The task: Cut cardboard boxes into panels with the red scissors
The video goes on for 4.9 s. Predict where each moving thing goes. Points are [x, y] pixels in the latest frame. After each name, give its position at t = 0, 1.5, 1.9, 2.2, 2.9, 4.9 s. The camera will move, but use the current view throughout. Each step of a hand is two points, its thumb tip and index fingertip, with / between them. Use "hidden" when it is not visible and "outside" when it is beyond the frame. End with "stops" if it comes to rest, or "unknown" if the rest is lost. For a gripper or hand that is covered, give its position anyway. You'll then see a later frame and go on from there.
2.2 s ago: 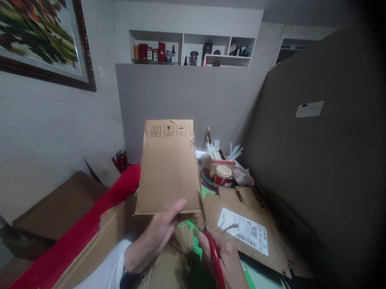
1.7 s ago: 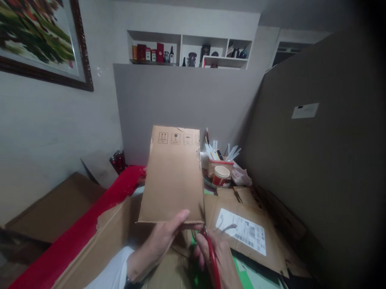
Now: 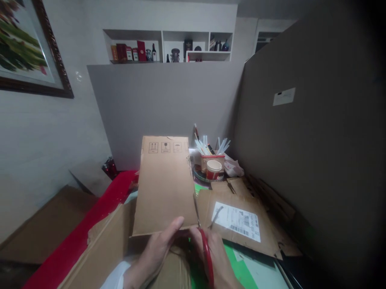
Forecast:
brown cardboard panel with printed handling symbols: hidden [169, 183] [136, 226] [136, 226] [137, 228] [136, 231]
red-handled scissors: [203, 237] [207, 233] [187, 255] [187, 255] [189, 254] [183, 253]
right hand: [189, 223]/[185, 248] [194, 219]/[195, 245] [169, 251]/[177, 271] [171, 253]/[179, 273] [173, 249]/[181, 272] [169, 266]/[164, 261]

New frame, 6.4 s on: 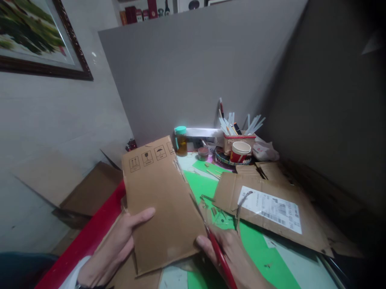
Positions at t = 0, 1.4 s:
right hand: [195, 233]/[206, 251] [197, 230]/[198, 244]

